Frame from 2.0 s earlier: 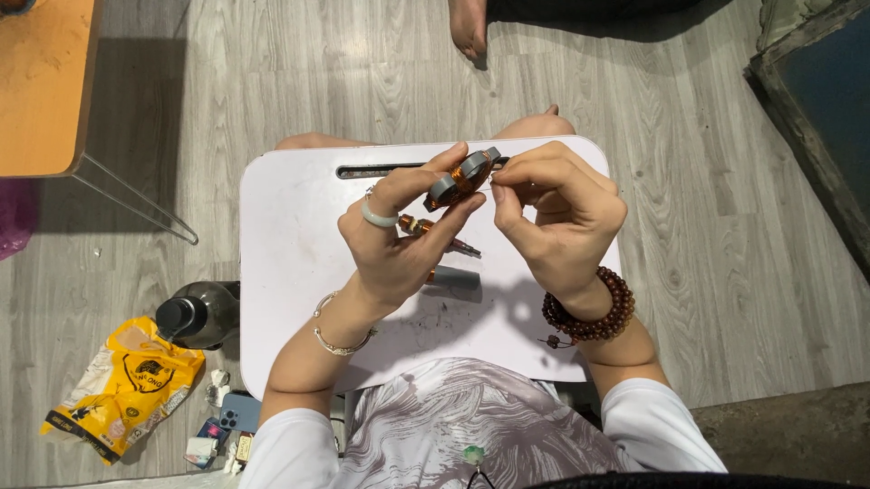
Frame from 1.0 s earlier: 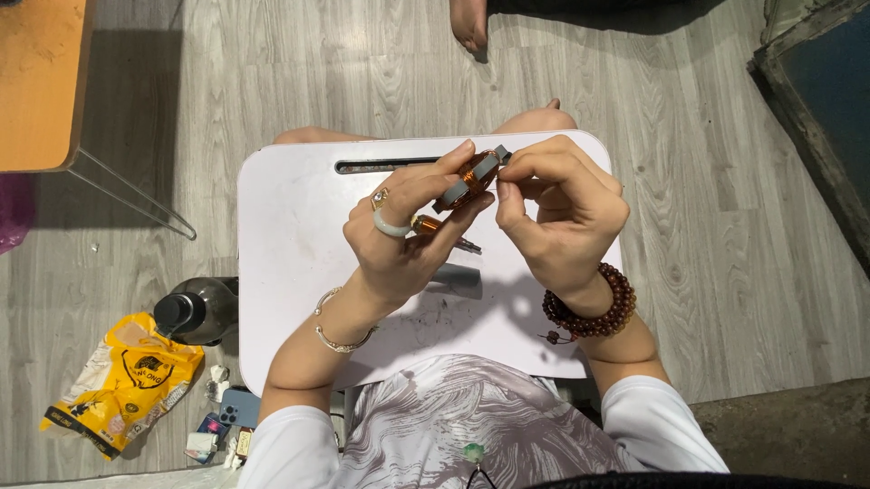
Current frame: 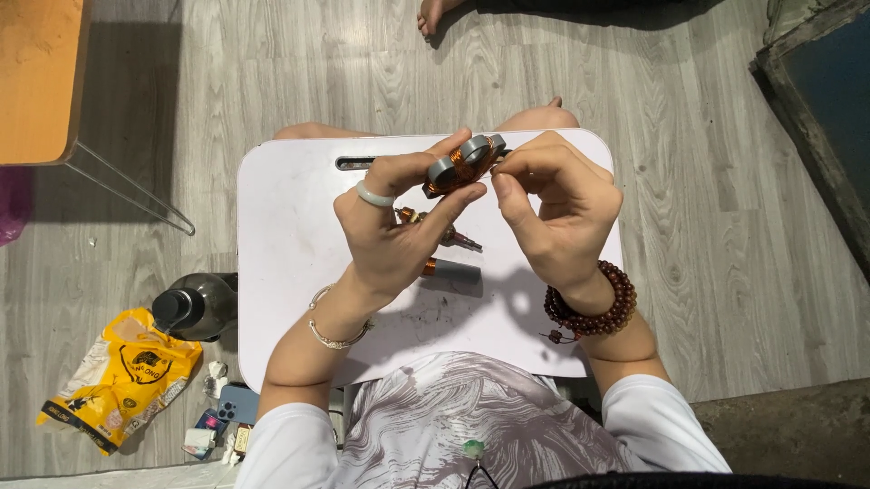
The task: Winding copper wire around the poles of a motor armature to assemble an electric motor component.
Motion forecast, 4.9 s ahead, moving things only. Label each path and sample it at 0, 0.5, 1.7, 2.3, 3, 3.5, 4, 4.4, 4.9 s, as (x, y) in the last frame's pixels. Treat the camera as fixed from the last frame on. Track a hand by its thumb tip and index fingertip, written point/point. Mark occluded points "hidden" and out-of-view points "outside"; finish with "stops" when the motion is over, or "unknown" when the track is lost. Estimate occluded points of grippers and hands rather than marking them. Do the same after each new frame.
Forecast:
grey ring armature wound with copper wire: (464, 163) (464, 162) (465, 170) (451, 168) (453, 182) (452, 178) (446, 185) (420, 199) (444, 192)
left hand: (478, 185)/(448, 164) (478, 184)/(450, 164) (477, 187)/(457, 155) (464, 184)/(450, 146) (462, 198)/(464, 155) (458, 192)/(459, 148) (453, 200)/(457, 154) (420, 212)/(427, 162) (450, 213)/(448, 159)
right hand: (496, 169)/(497, 168) (497, 165)/(505, 154) (532, 153)/(538, 161) (482, 177)/(483, 180) (484, 182)/(484, 183) (485, 179)/(493, 185) (502, 179)/(506, 192) (562, 147)/(564, 155) (503, 212)/(505, 202)

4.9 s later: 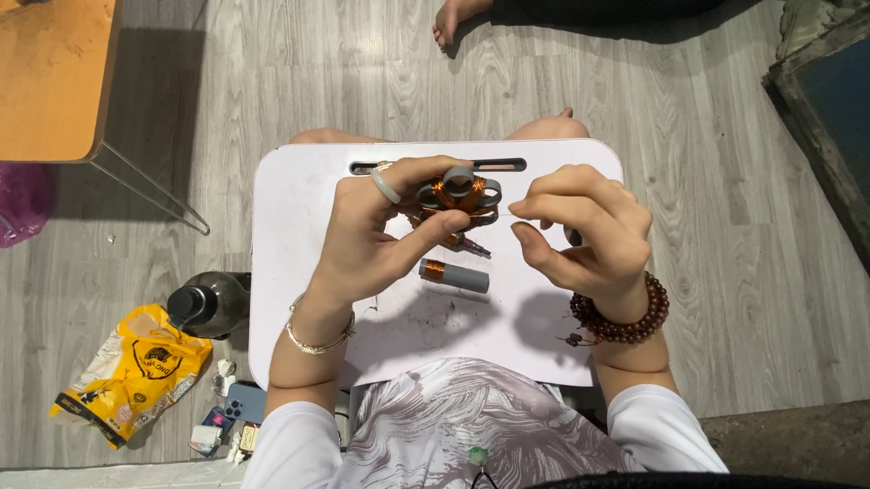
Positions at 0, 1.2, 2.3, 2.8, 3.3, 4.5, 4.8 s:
grey ring armature wound with copper wire: (458, 197) (476, 187) (479, 186) stops
left hand: (463, 217)/(463, 165) (489, 211)/(454, 193) (494, 201)/(461, 190) (498, 202)/(468, 190) (497, 200)/(471, 192) (494, 196)/(469, 178) (494, 197)/(465, 179)
right hand: (515, 218)/(517, 208) (527, 201)/(521, 195) (511, 176)/(519, 183) (515, 175)/(520, 182) (519, 175)/(520, 185) (517, 175)/(523, 181) (519, 176)/(525, 180)

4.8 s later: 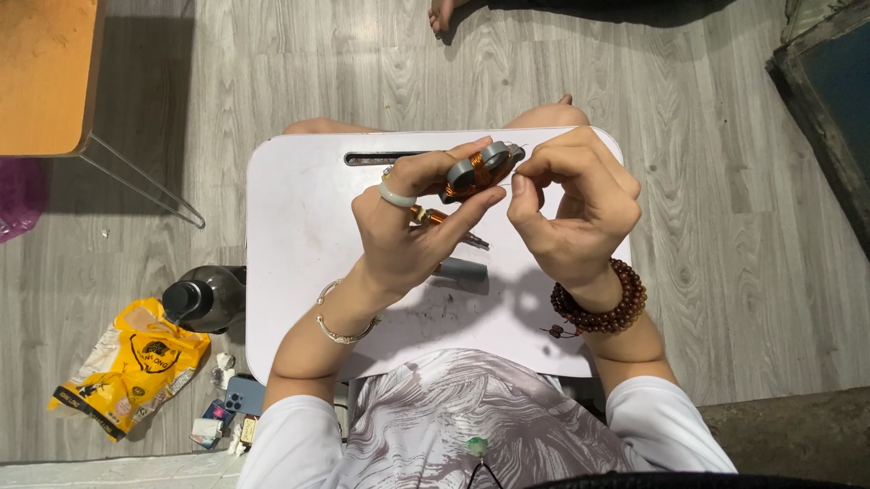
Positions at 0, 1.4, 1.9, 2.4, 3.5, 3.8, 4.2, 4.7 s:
grey ring armature wound with copper wire: (481, 170) (484, 174) (486, 179) (485, 179) (480, 168) (465, 170) (463, 174) (435, 170)
left hand: (491, 186)/(462, 168) (494, 192)/(464, 170) (495, 194)/(466, 176) (495, 194)/(469, 176) (486, 185)/(464, 158) (479, 186)/(460, 155) (475, 188)/(461, 157) (454, 190)/(431, 153)
right hand: (517, 164)/(524, 168) (519, 172)/(528, 172) (519, 171)/(524, 174) (519, 172)/(522, 174) (570, 145)/(576, 152) (499, 167)/(498, 176) (503, 167)/(509, 175) (611, 113)/(612, 111)

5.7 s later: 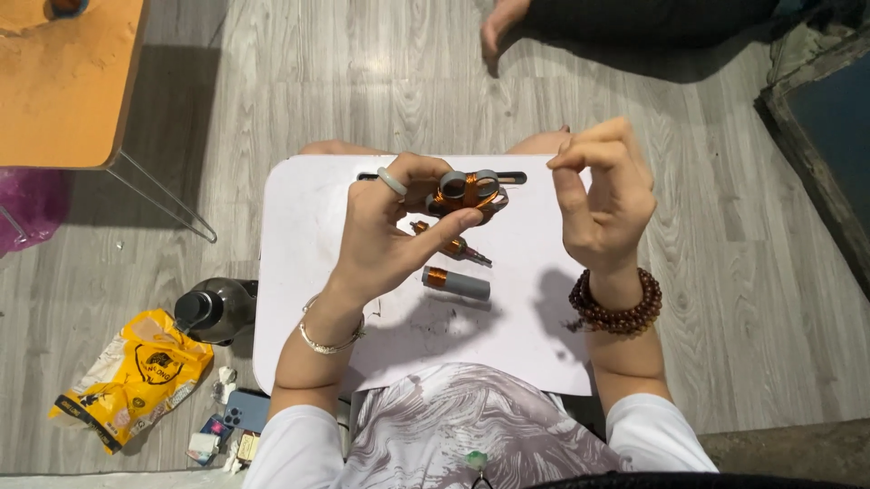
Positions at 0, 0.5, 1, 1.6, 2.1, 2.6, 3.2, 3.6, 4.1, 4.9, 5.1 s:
grey ring armature wound with copper wire: (466, 194) (479, 196) (484, 197) (486, 199) (486, 194) (487, 195) (481, 194) (480, 194) (466, 188) (475, 191) (476, 188)
left hand: (477, 224)/(456, 182) (484, 216)/(464, 182) (491, 212)/(470, 190) (501, 214)/(471, 199) (495, 207)/(469, 196) (495, 208)/(474, 190) (484, 211)/(456, 197) (488, 208)/(464, 191) (474, 205)/(451, 185) (481, 208)/(463, 185) (485, 205)/(467, 181)
right hand: (558, 164)/(557, 163) (536, 194)/(530, 189) (531, 210)/(534, 206) (539, 190)/(550, 186) (523, 188)/(526, 191) (546, 175)/(547, 179) (556, 178)/(550, 169) (503, 200)/(509, 197) (601, 160)/(609, 161) (505, 194)/(508, 190) (505, 197)/(503, 196)

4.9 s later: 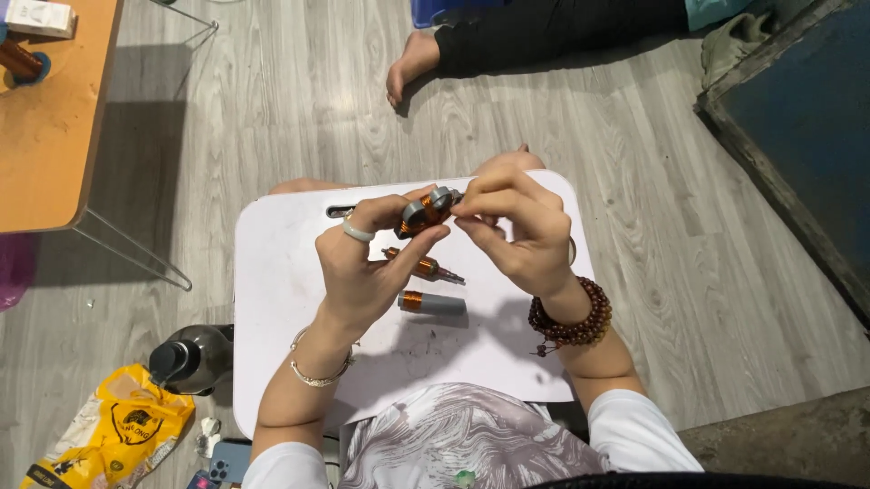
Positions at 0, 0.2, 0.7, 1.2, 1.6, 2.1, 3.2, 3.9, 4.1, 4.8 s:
left hand: (435, 227)/(413, 207) (438, 224)/(416, 203) (435, 225)/(420, 200) (437, 229)/(426, 203) (441, 244)/(432, 216) (430, 241)/(413, 212) (427, 246)/(417, 214) (428, 228)/(406, 201) (434, 230)/(414, 202) (444, 236)/(433, 200)
right hand: (454, 212)/(455, 208) (455, 214)/(452, 214) (462, 200)/(462, 206) (473, 188)/(474, 195) (479, 193)/(480, 201) (496, 202)/(492, 187) (487, 233)/(490, 234) (464, 218)/(467, 210) (472, 221)/(470, 214) (483, 199)/(483, 196)

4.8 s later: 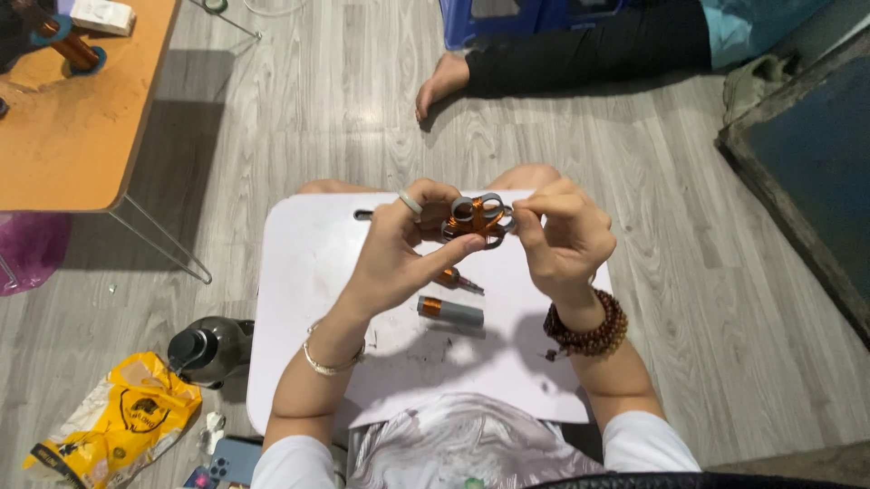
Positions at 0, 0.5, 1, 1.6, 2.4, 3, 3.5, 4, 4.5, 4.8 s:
grey ring armature wound with copper wire: (477, 220) (484, 225) (474, 218) (455, 210) (447, 211) (451, 211) (421, 196) (458, 213) (466, 213) (467, 215)
left hand: (477, 241)/(469, 206) (483, 244)/(497, 194) (479, 227)/(485, 199) (469, 217)/(468, 189) (458, 220)/(457, 187) (462, 220)/(459, 192) (435, 203)/(428, 173) (473, 224)/(471, 190) (480, 226)/(476, 191) (481, 226)/(476, 192)
right hand: (516, 209)/(516, 206) (514, 209)/(515, 209) (500, 204)/(502, 203) (502, 211)/(501, 215) (493, 215)/(496, 215) (496, 208)/(506, 218) (528, 202)/(530, 201) (490, 226)/(483, 217) (498, 221)/(502, 208) (495, 215)/(510, 211)

